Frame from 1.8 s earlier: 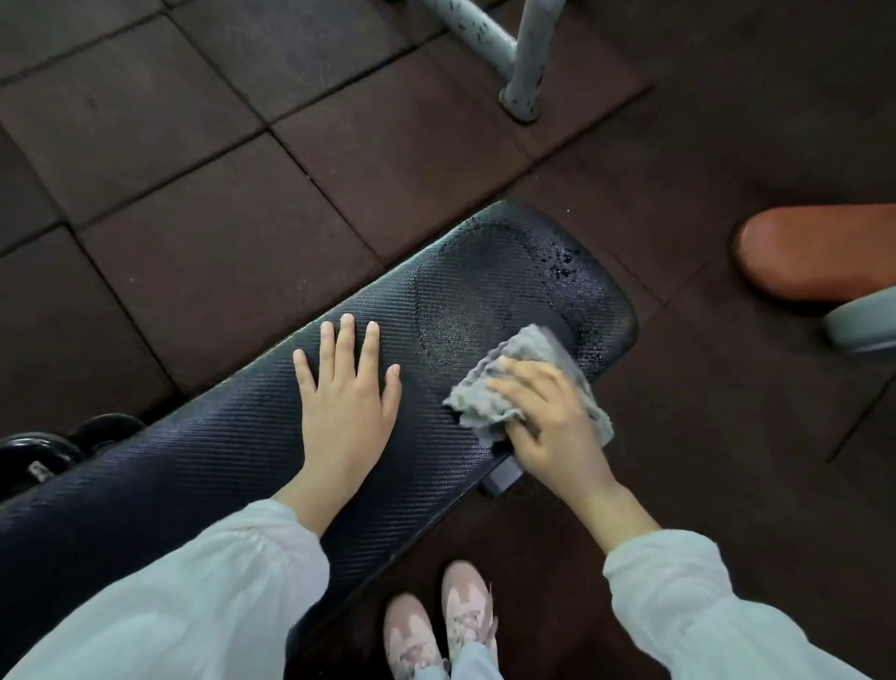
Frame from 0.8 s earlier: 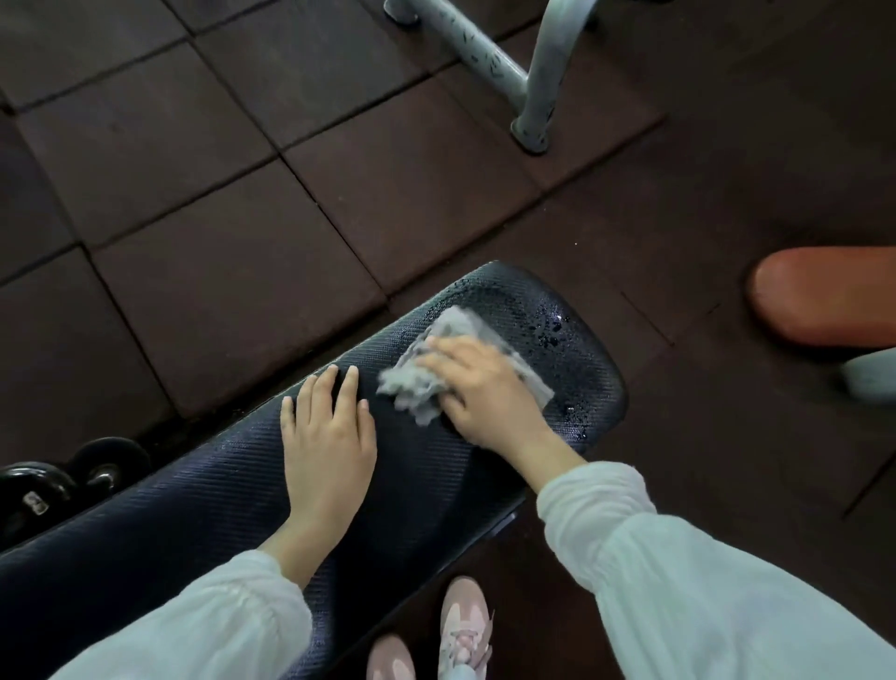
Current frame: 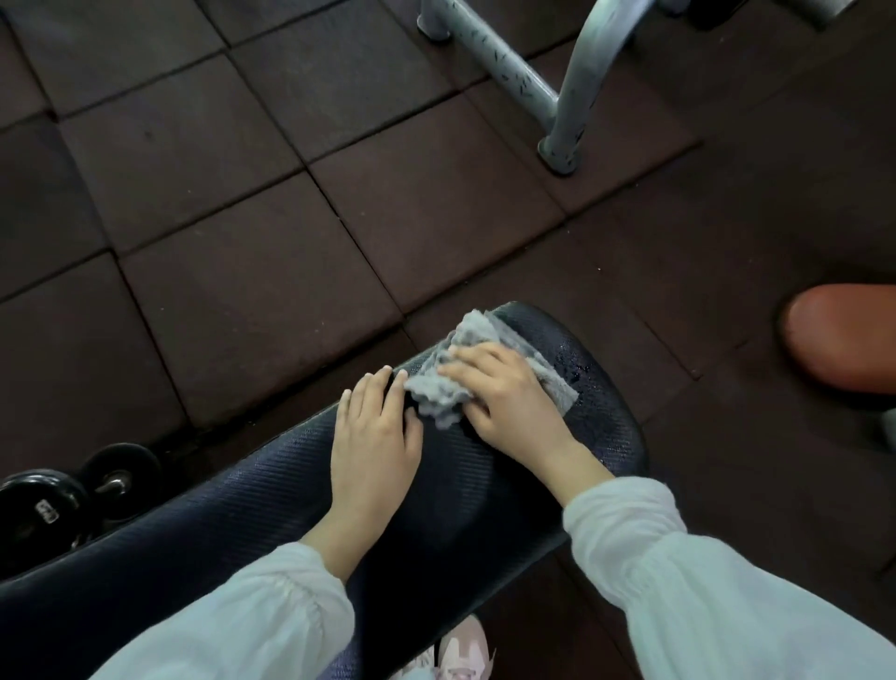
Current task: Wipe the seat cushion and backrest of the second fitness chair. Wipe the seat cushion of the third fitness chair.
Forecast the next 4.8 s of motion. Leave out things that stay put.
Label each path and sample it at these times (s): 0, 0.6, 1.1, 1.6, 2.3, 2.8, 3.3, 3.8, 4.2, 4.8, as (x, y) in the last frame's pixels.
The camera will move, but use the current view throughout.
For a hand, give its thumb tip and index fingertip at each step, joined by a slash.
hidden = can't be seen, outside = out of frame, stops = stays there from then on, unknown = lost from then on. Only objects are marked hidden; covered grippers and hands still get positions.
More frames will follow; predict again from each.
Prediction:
gray cleaning cloth: (480, 365) (501, 354) (585, 420) (600, 378) (626, 440) (648, 438) (492, 495) outside hidden hidden
left hand: (408, 410)/(398, 384) (418, 408)/(410, 377) (455, 410)/(441, 375) (457, 410)/(441, 370) (487, 435)/(477, 394) (488, 436)/(477, 397) (381, 509)/(356, 448) outside unknown
right hand: (469, 394)/(444, 371) (493, 375)/(468, 353) (576, 441)/(561, 398) (607, 371)/(612, 342) (623, 450)/(623, 414) (659, 444)/(664, 419) (464, 528)/(465, 492) outside unknown

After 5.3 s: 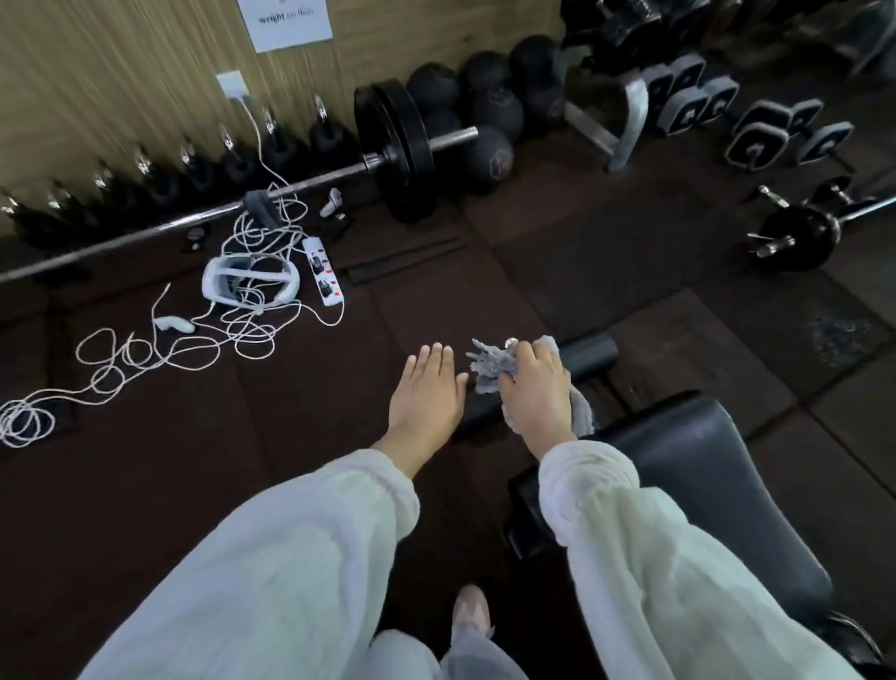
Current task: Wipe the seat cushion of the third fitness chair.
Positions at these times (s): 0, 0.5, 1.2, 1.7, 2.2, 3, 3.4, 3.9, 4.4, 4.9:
gray cleaning cloth: (522, 376) (518, 209) (665, 127) (799, 119) outside outside outside outside outside outside
left hand: (460, 368)/(445, 336) (462, 161)/(458, 144) (643, 77)/(653, 70) (801, 71)/(819, 69) outside outside outside outside outside outside
right hand: (508, 371)/(516, 361) (509, 204)/(518, 201) (656, 122)/(667, 121) (796, 112)/(807, 115) outside outside outside outside outside outside

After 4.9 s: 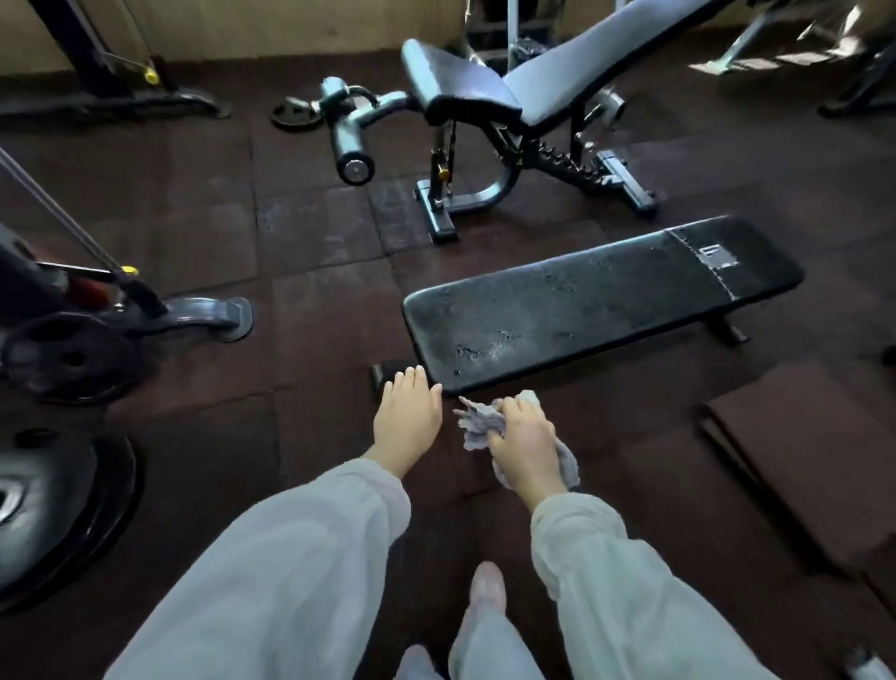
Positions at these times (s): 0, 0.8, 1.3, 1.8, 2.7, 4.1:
gray cleaning cloth: (511, 432) (451, 371) (451, 357) (442, 342) (429, 295) (480, 305)
left hand: (435, 383)/(418, 365) (415, 318)/(406, 312) (410, 332)/(405, 322) (403, 324)/(404, 319) (397, 309)/(407, 311) (414, 308)/(404, 302)
right hand: (498, 421)/(499, 409) (448, 386)/(439, 374) (450, 371)/(435, 358) (437, 352)/(427, 347) (422, 297)/(414, 295) (478, 310)/(469, 304)

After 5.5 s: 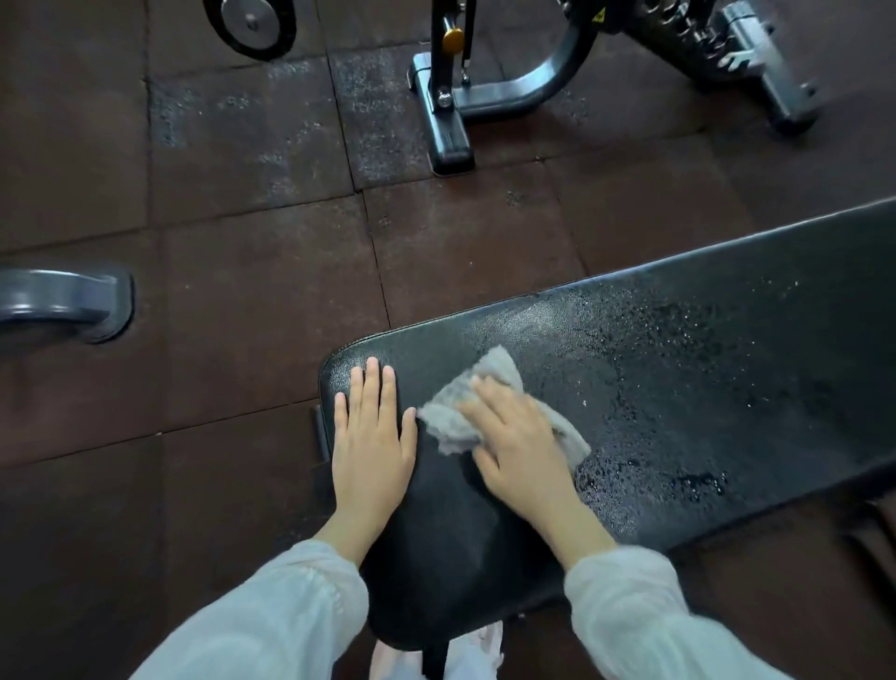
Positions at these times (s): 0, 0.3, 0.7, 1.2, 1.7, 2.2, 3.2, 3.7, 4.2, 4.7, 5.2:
gray cleaning cloth: (493, 409) (588, 366) (504, 450) (556, 533) (543, 527) (577, 372) (587, 391) (613, 321) (594, 302) (654, 282) (684, 379)
left hand: (403, 407)/(380, 373) (404, 409)/(382, 374) (403, 407)/(380, 372) (456, 429)/(435, 392) (455, 429)/(438, 390) (449, 426)/(436, 388) (504, 383)/(482, 353) (505, 381)/(483, 347) (505, 381)/(483, 347) (506, 382)/(483, 346) (556, 361)/(539, 329)
right hand: (482, 440)/(462, 402) (567, 369)/(566, 335) (496, 490)/(466, 446) (543, 572)/(517, 519) (527, 570)/(502, 516) (562, 389)/(549, 352) (578, 413)/(561, 377) (599, 334)/(587, 305) (582, 313)/(565, 287) (635, 286)/(633, 256) (673, 402)/(661, 356)

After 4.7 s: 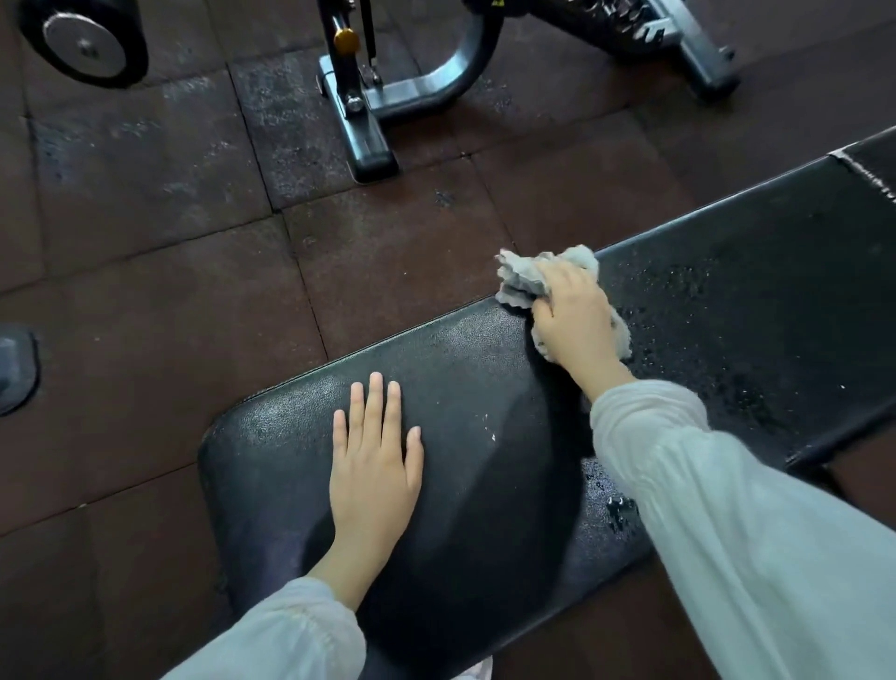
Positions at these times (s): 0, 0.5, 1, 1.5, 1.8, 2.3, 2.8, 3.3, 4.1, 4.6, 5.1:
gray cleaning cloth: (560, 292) (596, 397) (655, 424) (699, 442) (602, 550) (600, 479) (596, 421) (616, 401) (655, 282) (633, 258) (667, 267)
left hand: (407, 426)/(384, 386) (461, 394)/(446, 358) (462, 394)/(446, 359) (463, 392)/(443, 354) (513, 403)/(492, 365) (517, 403)/(494, 362) (510, 405)/(496, 363) (518, 378)/(505, 347) (530, 338)/(513, 305) stops
right hand: (540, 299)/(537, 265) (587, 424)/(572, 373) (637, 444)/(629, 400) (677, 463)/(665, 414) (595, 584)/(569, 533) (594, 511)/(565, 463) (584, 445)/(555, 411) (604, 428)/(581, 387) (636, 285)/(623, 268) (615, 258)/(596, 248) (653, 273)/(633, 252)

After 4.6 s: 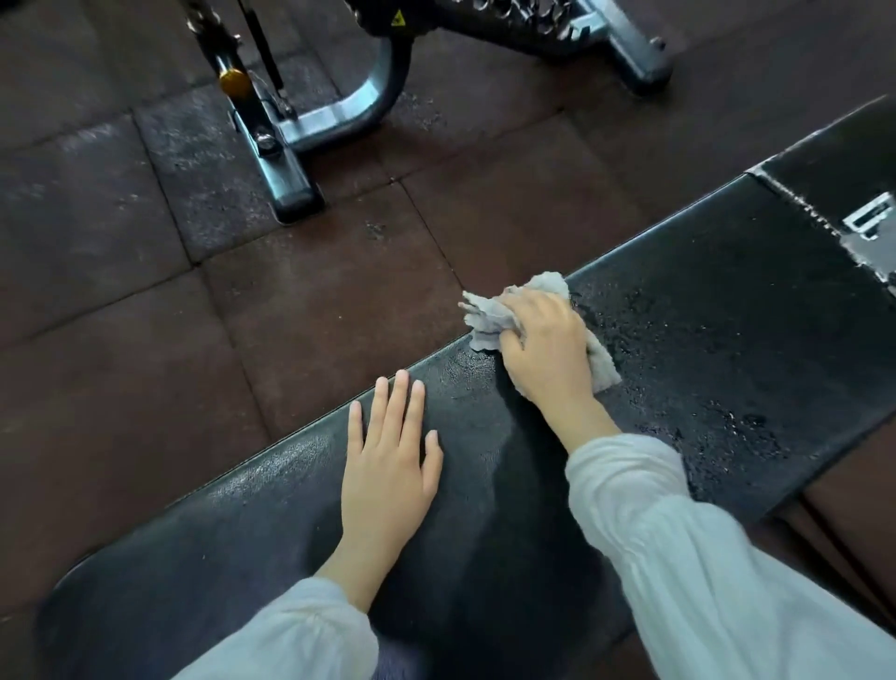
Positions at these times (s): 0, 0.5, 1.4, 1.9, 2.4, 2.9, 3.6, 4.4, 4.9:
gray cleaning cloth: (533, 324) (571, 330) (641, 324) (626, 338) (624, 438) (674, 522) (758, 458) (701, 427) (744, 367)
left hand: (426, 429)/(411, 385) (425, 428)/(409, 385) (503, 381)/(476, 346) (503, 382)/(476, 345) (504, 383)/(476, 344) (507, 383)/(477, 343) (510, 383)/(477, 343) (608, 363)/(572, 325) (605, 365)/(573, 327)
right hand: (510, 329)/(497, 311) (554, 342)/(537, 312) (635, 346)/(606, 313) (620, 364)/(590, 332) (614, 474)/(584, 428) (653, 539)/(630, 506) (748, 467)/(730, 420) (693, 465)/(662, 415) (730, 389)/(710, 350)

